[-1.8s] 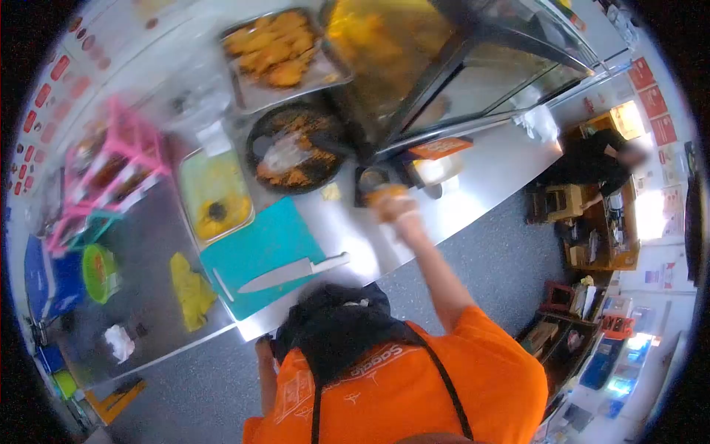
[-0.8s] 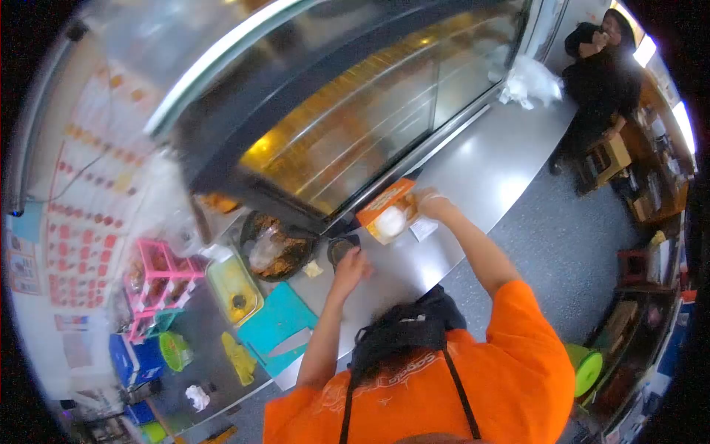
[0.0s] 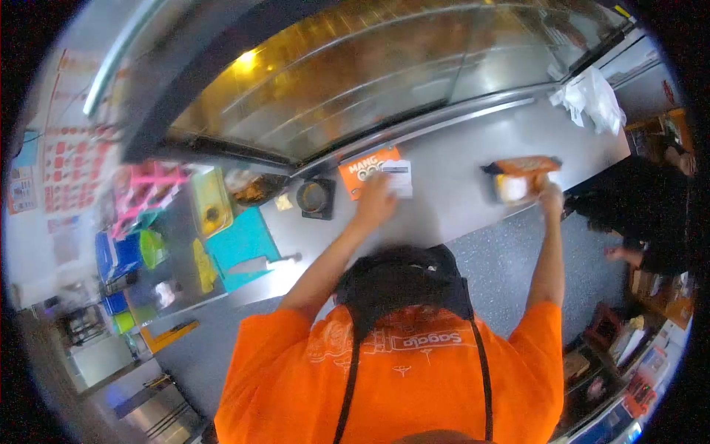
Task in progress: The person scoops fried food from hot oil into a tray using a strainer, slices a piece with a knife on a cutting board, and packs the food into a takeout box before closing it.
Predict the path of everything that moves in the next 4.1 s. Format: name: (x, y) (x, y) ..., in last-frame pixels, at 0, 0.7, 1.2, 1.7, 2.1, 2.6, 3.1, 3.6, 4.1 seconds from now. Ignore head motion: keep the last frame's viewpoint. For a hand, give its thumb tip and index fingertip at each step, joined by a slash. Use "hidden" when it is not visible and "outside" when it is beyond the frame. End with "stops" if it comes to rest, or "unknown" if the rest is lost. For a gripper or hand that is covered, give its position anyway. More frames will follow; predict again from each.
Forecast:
orange takeout box: (521, 180) (545, 153) stops
orange takeout box: (367, 171) (374, 172) (378, 176) (378, 177) (379, 176) (374, 177) (376, 174) (385, 174) (378, 176)
white paper receipt: (396, 179) (438, 174) (439, 176) stops
left hand: (393, 193)/(391, 175) (371, 194)/(368, 165) (357, 179)/(358, 165) (352, 163)/(348, 152) (344, 172)/(337, 162) (335, 175)/(327, 167) (353, 191)/(347, 185) (358, 193)/(358, 184) (348, 188)/(345, 178)
right hand: (542, 188)/(545, 190) (440, 193)/(440, 185) (444, 192)/(456, 175) (448, 192)/(452, 179) (436, 179)/(438, 167) (397, 182)/(396, 171) (390, 184)/(392, 172) (393, 182)/(395, 168) (399, 180)/(401, 175)

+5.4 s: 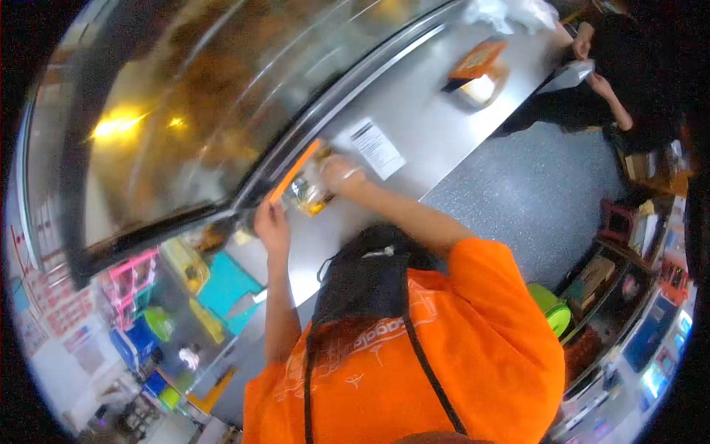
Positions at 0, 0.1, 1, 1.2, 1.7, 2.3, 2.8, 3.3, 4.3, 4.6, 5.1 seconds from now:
orange takeout box: (305, 181) (304, 181) (315, 176) (312, 174) (324, 190) (326, 192) (333, 199) (436, 140) hidden hidden (435, 141)
small pale yellow sauce packet: (242, 236) (242, 236) (242, 236) (242, 236) (242, 236) (242, 236) (242, 236) (242, 236) (242, 236) (242, 236) (282, 251)
left hand: (276, 203)/(274, 195) (275, 204)/(273, 194) (294, 210)/(289, 188) (295, 205)/(287, 185) (326, 225)/(302, 197) (335, 217)/(312, 187) (337, 227)/(324, 203) (432, 170)/(428, 137) (255, 264)/(258, 265) (175, 238)/(179, 237) (251, 236)/(248, 232)
right hand: (329, 178)/(326, 170) (328, 178)/(327, 168) (344, 173)/(326, 142) (334, 182)/(317, 150) (350, 196)/(329, 167) (359, 208)/(340, 193) (403, 203)/(405, 190) (460, 232)/(466, 224) (264, 308)/(253, 293) (267, 326)/(261, 314) (378, 327)/(379, 320)

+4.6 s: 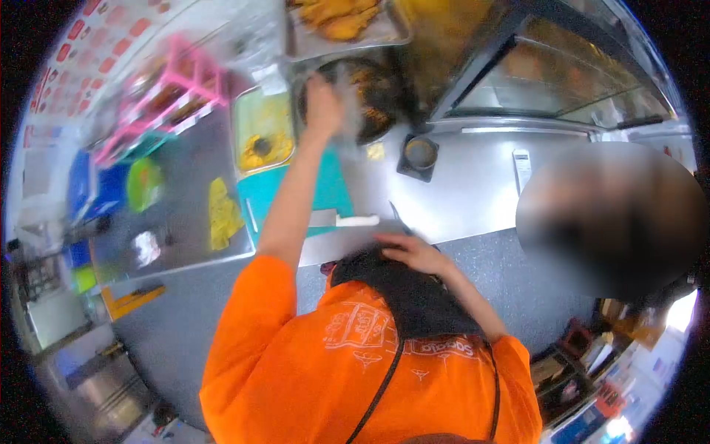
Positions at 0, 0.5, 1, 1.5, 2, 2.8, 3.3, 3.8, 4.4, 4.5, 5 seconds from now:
white paper receipt: (521, 170) (521, 170) (521, 170) (521, 170) (521, 170) (521, 170) (521, 170) (521, 170) (521, 170) (514, 181) (518, 184)
small pale yellow sauce packet: (375, 151) (415, 192) (452, 235) (501, 217) (530, 231) (543, 200) hidden hidden hidden hidden hidden
left hand: (345, 94)/(344, 97) (380, 161)/(377, 155) (469, 227)/(478, 223) (539, 218)/(532, 219) (553, 207)/(559, 189) (568, 195)/(564, 178) (546, 219)/(555, 207) (506, 238)/(502, 239) (448, 250)/(449, 248) (438, 250)/(439, 247) (425, 247)/(426, 245)
right hand: (388, 255)/(378, 239) (445, 311)/(443, 306) (483, 243)/(477, 238) (536, 228)/(530, 229) (556, 234)/(552, 234) (571, 201)/(572, 207) (540, 234)/(537, 233) (515, 251)/(512, 248) (507, 213)/(516, 203) stops

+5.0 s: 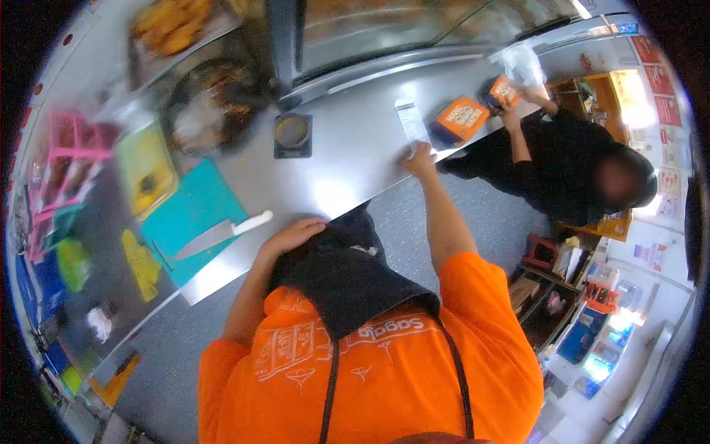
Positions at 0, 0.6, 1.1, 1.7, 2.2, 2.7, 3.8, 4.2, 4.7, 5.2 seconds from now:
small green sauce packet: hidden hidden hidden hidden hidden hidden hidden (110, 98) (92, 93) (77, 103)
left hand: (322, 226)/(325, 223) (334, 226)/(329, 225) (340, 216)/(329, 217) (372, 188)/(359, 190) (361, 178)/(355, 175) (277, 180)/(276, 188) (115, 93)/(113, 95) (95, 98)/(94, 100) (75, 94)/(77, 94) (72, 97)/(71, 97)
right hand: (403, 163)/(417, 141) (370, 243)/(371, 243) (390, 234)/(391, 229) (466, 129)/(471, 118) (487, 137)/(483, 137) (346, 202)/(345, 200) (353, 187)/(351, 198) stops

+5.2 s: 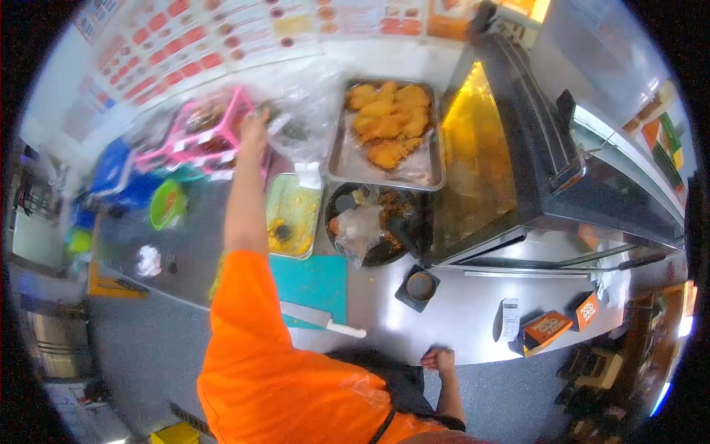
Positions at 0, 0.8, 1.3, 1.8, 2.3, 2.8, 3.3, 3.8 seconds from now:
orange takeout box: (545, 331) (545, 331) (545, 331) (549, 336) (552, 331) (565, 330) (561, 330) (558, 330)
small green sauce packet: (267, 113) (442, 345) (541, 344) (539, 336) (539, 336) (539, 336) (536, 335) (538, 351)
left hand: (270, 111)/(268, 106) (445, 344)/(449, 335) (478, 358)/(482, 336) (548, 326)/(555, 317) (546, 315)/(554, 314) (571, 303)/(574, 301) (560, 314)/(559, 310) (564, 316)/(562, 313)
right hand: (436, 351)/(428, 356) (456, 353)/(449, 344) (548, 356)/(553, 351) (555, 348)/(559, 345) (554, 349)/(560, 341) (571, 348)/(577, 340) (550, 351)/(557, 346) (552, 370)/(557, 371)

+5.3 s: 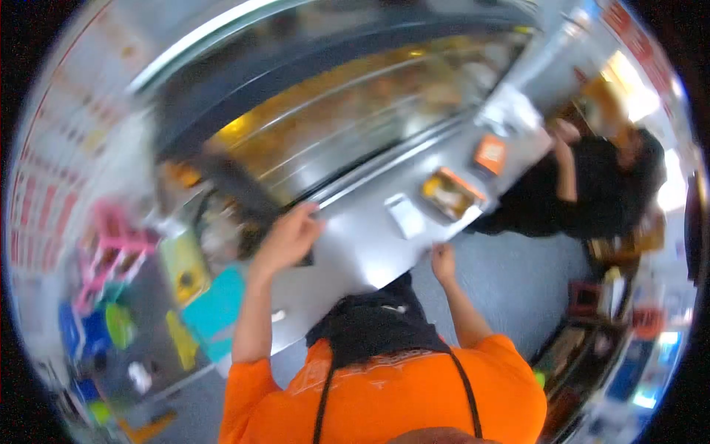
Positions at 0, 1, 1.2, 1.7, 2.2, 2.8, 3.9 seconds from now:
orange takeout box: (451, 194) (450, 173) (451, 176) (449, 183) (442, 189) (439, 189) (450, 154)
white paper receipt: (405, 215) (405, 215) (405, 215) (405, 215) (405, 215) (405, 215) (452, 188)
left hand: (324, 226)/(316, 210) (432, 162)/(442, 154) (428, 173)/(438, 161) (436, 189)/(440, 166) (427, 196)/(441, 174) (431, 202)/(442, 178) (448, 200)/(452, 186)
right hand: (435, 249)/(437, 248) (470, 195)/(475, 179) (473, 190)/(478, 174) (470, 196)/(471, 177) (456, 208)/(464, 185) (457, 208)/(451, 191) (465, 268)/(468, 265)

